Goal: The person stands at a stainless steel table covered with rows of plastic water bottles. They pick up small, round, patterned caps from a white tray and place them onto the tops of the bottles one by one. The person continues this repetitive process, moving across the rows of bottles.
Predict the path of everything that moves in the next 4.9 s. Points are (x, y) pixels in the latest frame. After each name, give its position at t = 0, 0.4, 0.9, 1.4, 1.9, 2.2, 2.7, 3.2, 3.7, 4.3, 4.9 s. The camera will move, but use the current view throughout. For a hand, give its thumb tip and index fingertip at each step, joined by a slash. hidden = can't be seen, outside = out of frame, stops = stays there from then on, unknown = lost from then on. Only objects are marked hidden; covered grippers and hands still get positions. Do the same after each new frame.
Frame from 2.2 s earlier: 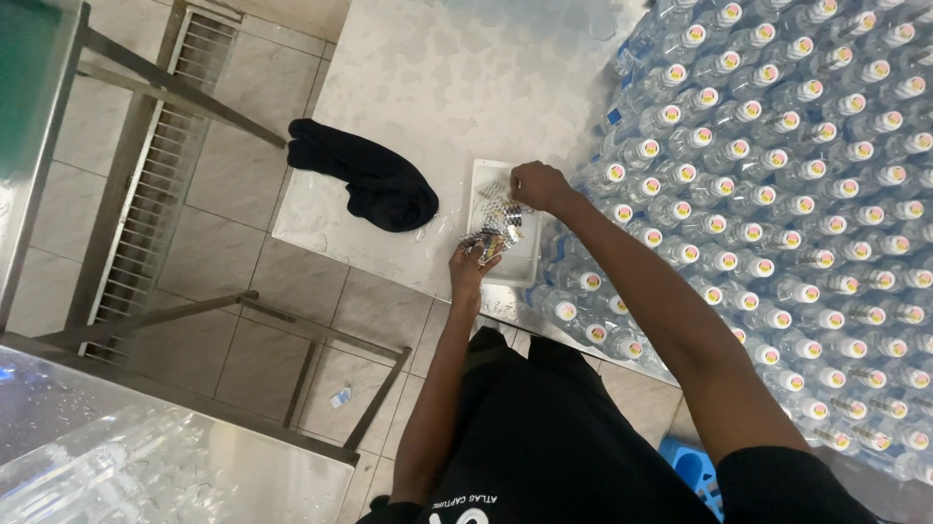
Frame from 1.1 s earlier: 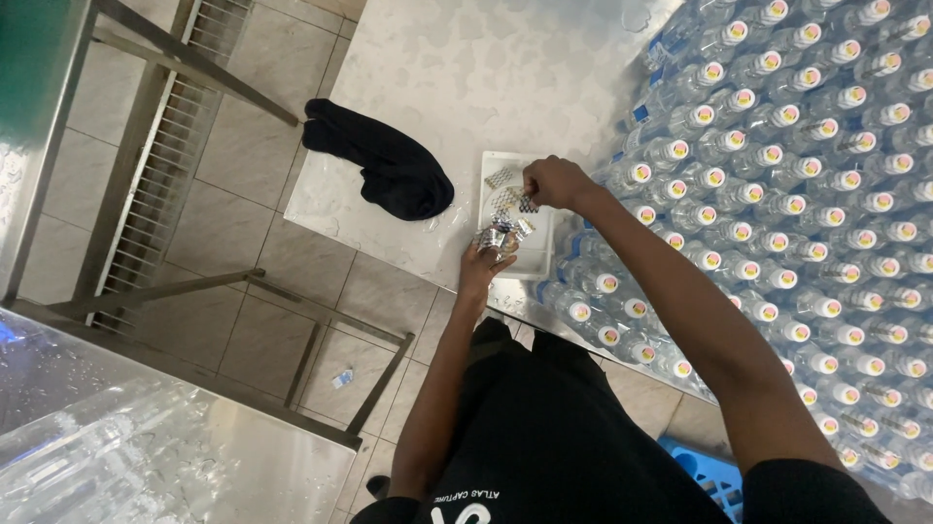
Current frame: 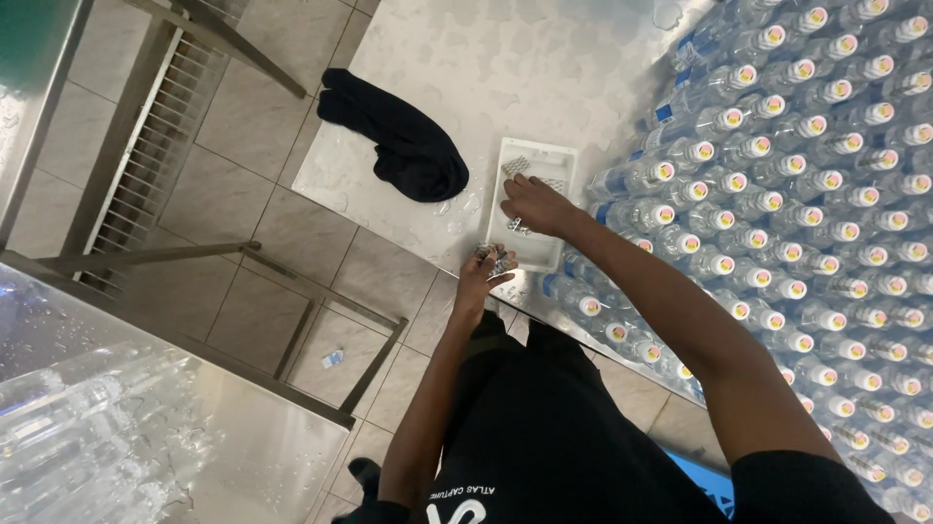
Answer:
bunch of patterned cap seals: (496, 262) (496, 251) (559, 261) (616, 292) (676, 333) (746, 374) (862, 446) (828, 428) (784, 400) (777, 394) (784, 415)
clear patterned cap seal: hidden hidden hidden hidden (724, 316) (803, 369) (893, 450) outside (903, 337) (883, 347) (885, 343)
left hand: (493, 254)/(502, 246) (497, 243)/(504, 237) (539, 230)/(576, 232) (618, 274)/(629, 271) (682, 318)/(686, 313) (770, 374)/(764, 365) (894, 457)/(879, 453) (855, 437)/(844, 433) (813, 408)/(800, 401) (803, 403)/(793, 396) (805, 404)/(791, 396)
right hand: (519, 218)/(516, 215) (528, 219)/(524, 198) (572, 249)/(557, 223) (645, 285)/(653, 250) (748, 336)/(754, 313) (835, 393)/(840, 374) (899, 455)/(911, 434) outside (902, 336)/(905, 325) (883, 353)/(886, 344) (875, 355)/(890, 337)

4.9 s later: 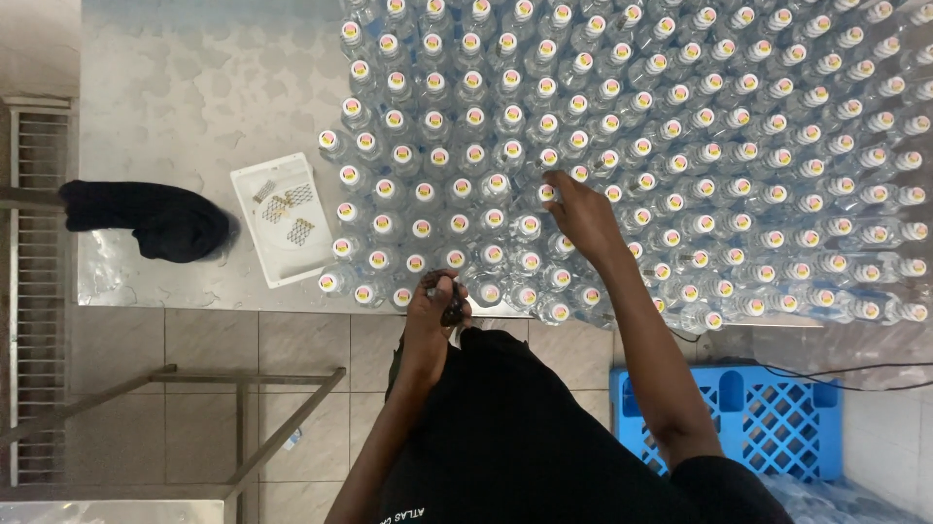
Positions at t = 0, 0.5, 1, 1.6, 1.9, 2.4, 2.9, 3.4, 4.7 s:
bunch of patterned cap seals: (445, 295) (413, 282) (395, 294) (415, 291) (421, 272) (406, 257) (396, 256) (385, 255) (400, 231)
clear patterned cap seal: hidden hidden (407, 280) (424, 267) (446, 247) (434, 250) (486, 193) (490, 172) hidden
left hand: (446, 278)/(453, 276) (413, 277)/(427, 261) (404, 276)/(414, 281) (414, 257)/(436, 275) (407, 241)/(440, 254) (426, 251)/(425, 249) (412, 246)/(411, 246) (399, 244)/(398, 244) (398, 226)/(407, 219)
right hand: (550, 205)/(546, 183) (546, 213)/(534, 180) (406, 284)/(416, 257) (420, 269)/(431, 246) (455, 243)/(453, 229) (433, 263)/(443, 232) (485, 198)/(495, 181) (497, 167)/(489, 158) (407, 253)/(433, 243)

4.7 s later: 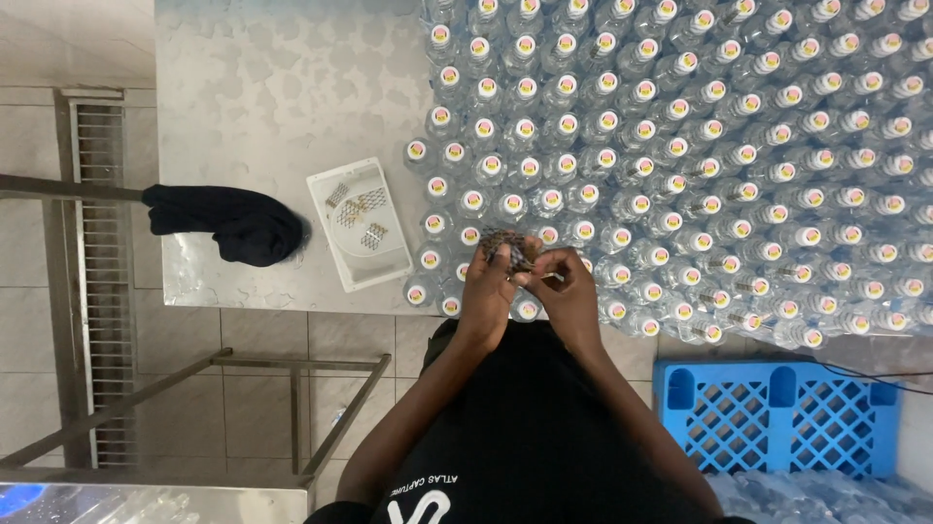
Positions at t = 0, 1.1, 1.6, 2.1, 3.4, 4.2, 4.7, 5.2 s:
bunch of patterned cap seals: (506, 252) (473, 254) (450, 254) (440, 259) (463, 265) (452, 261) (426, 255) (415, 263)
clear patterned cap seal: hidden (502, 260) (562, 193) (553, 178) (541, 196) hidden hidden hidden
clear patterned cap seal: hidden hidden hidden hidden hidden (473, 261) (490, 238) (503, 192)
left hand: (506, 248)/(512, 239) (478, 248)/(475, 244) (450, 249)/(448, 243) (444, 254)/(441, 249) (453, 256)/(462, 251) (441, 255)/(455, 250) (415, 251)/(424, 244) (402, 257)/(410, 246)
right hand: (516, 276)/(539, 264) (513, 270)/(519, 241) (565, 203)/(567, 179) (559, 178)/(552, 171) (550, 218)/(534, 189) (473, 266)/(481, 244) (501, 240)/(498, 219) (510, 189)/(498, 179)

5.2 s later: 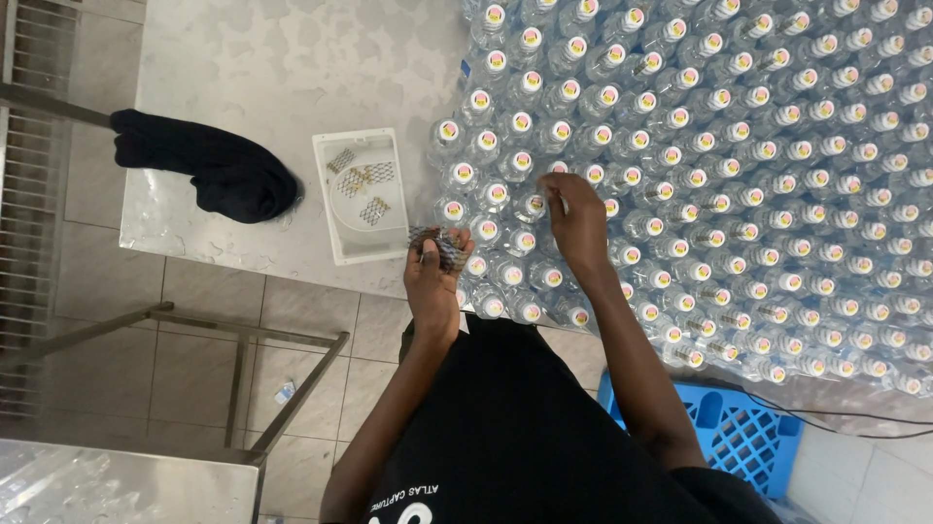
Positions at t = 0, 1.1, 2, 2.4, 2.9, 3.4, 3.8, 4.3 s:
bunch of patterned cap seals: (439, 249) (466, 255) (449, 248) (417, 247) (415, 248) (420, 248) (429, 242) (428, 245)
clear patterned cap seal: hidden hidden (476, 248) (501, 182) (496, 191) (496, 193) hidden hidden
left hand: (428, 241)/(435, 231) (452, 245)/(463, 238) (445, 238)/(452, 232) (405, 241)/(412, 231) (405, 244)/(409, 233) (412, 241)/(419, 232) (421, 238)/(426, 230) (421, 240)/(424, 230)
right hand: (549, 191)/(542, 178) (545, 214)/(523, 190) (484, 258)/(492, 235) (503, 189)/(499, 170) (505, 203)/(489, 192) (497, 204)/(496, 191) (466, 238)/(484, 219) (459, 242)/(465, 225)

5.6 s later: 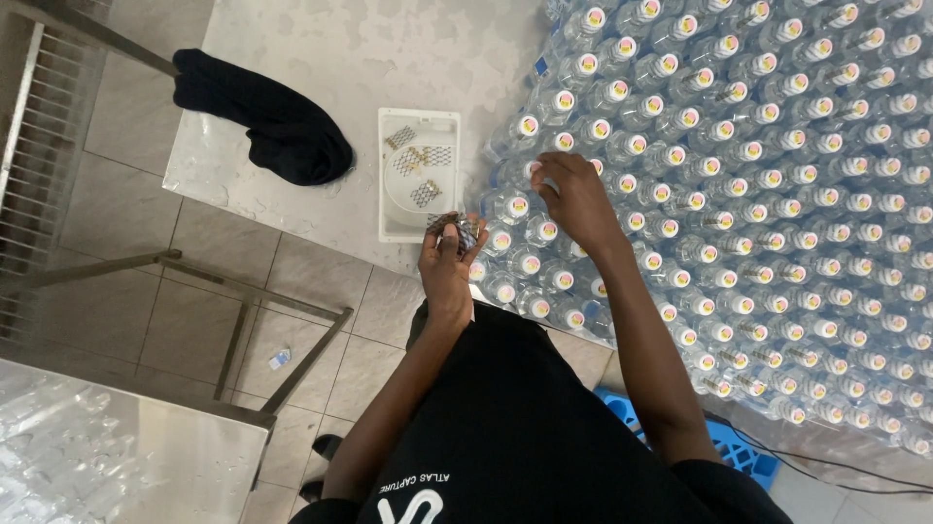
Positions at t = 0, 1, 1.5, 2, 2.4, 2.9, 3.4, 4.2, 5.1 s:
bunch of patterned cap seals: (455, 231) (508, 235) (558, 282) (601, 313) (623, 315) (617, 324) (626, 319) (634, 314) (622, 307)
clear patterned cap seal: hidden hidden (581, 281) (626, 328) (723, 348) (784, 312) (776, 317) (777, 321) (763, 314)
left hand: (449, 228)/(453, 215) (505, 239)/(506, 233) (561, 279)/(558, 270) (601, 317)/(599, 305) (622, 318)/(618, 307) (619, 328)/(612, 313) (630, 322)/(621, 306) (639, 317)/(631, 304) (628, 310)/(616, 293)
right hand: (534, 186)/(534, 183) (513, 257)/(537, 240) (576, 295)/(591, 283) (629, 341)/(649, 326) (726, 361)/(742, 343) (785, 314)/(796, 306) (780, 314)/(788, 309) (769, 332)/(779, 307) (766, 330)/(761, 312)

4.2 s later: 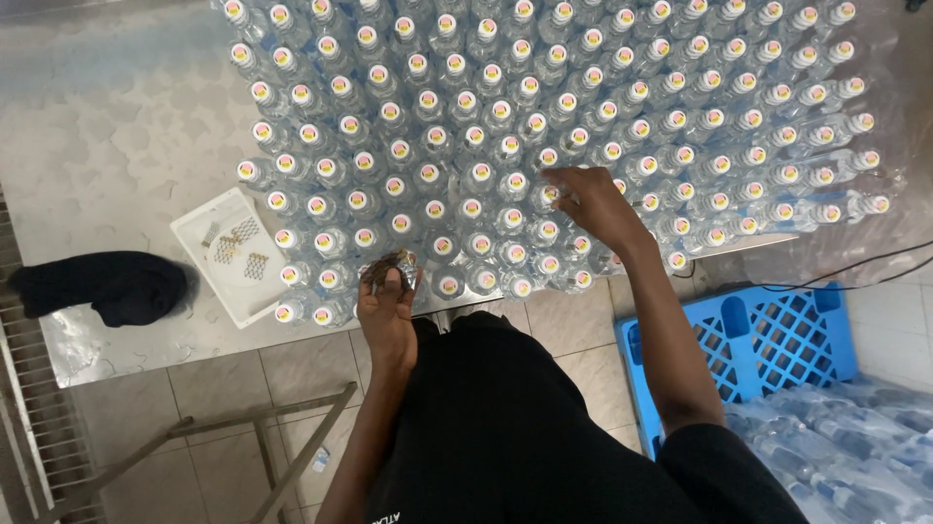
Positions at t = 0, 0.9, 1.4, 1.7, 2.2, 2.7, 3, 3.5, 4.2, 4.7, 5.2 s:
bunch of patterned cap seals: (391, 272) (376, 273) (385, 270) (385, 273) (403, 264) (412, 268) (402, 272) (383, 277) (390, 277) (403, 284) (440, 273)
clear patterned cap seal: hidden hidden hidden hidden hidden (439, 259) (477, 230) (515, 181) (517, 183) (516, 182) hidden
left hand: (393, 273)/(385, 265) (376, 273)/(369, 262) (387, 268)/(381, 259) (386, 271)/(382, 266) (406, 263)/(403, 257) (409, 265)/(405, 271) (399, 268)/(394, 274) (379, 276)/(381, 271) (386, 278)/(388, 271) (398, 282)/(397, 273) (443, 269)/(436, 268)
right hand: (555, 207)/(541, 181) (555, 207)/(539, 194) (551, 208)/(533, 193) (550, 207)/(536, 191) (464, 257)/(473, 232) (439, 265)/(455, 245) (480, 233)/(483, 216) (516, 176)/(508, 171) (522, 193)/(524, 193) (513, 195)/(518, 179) (451, 280)/(465, 257)

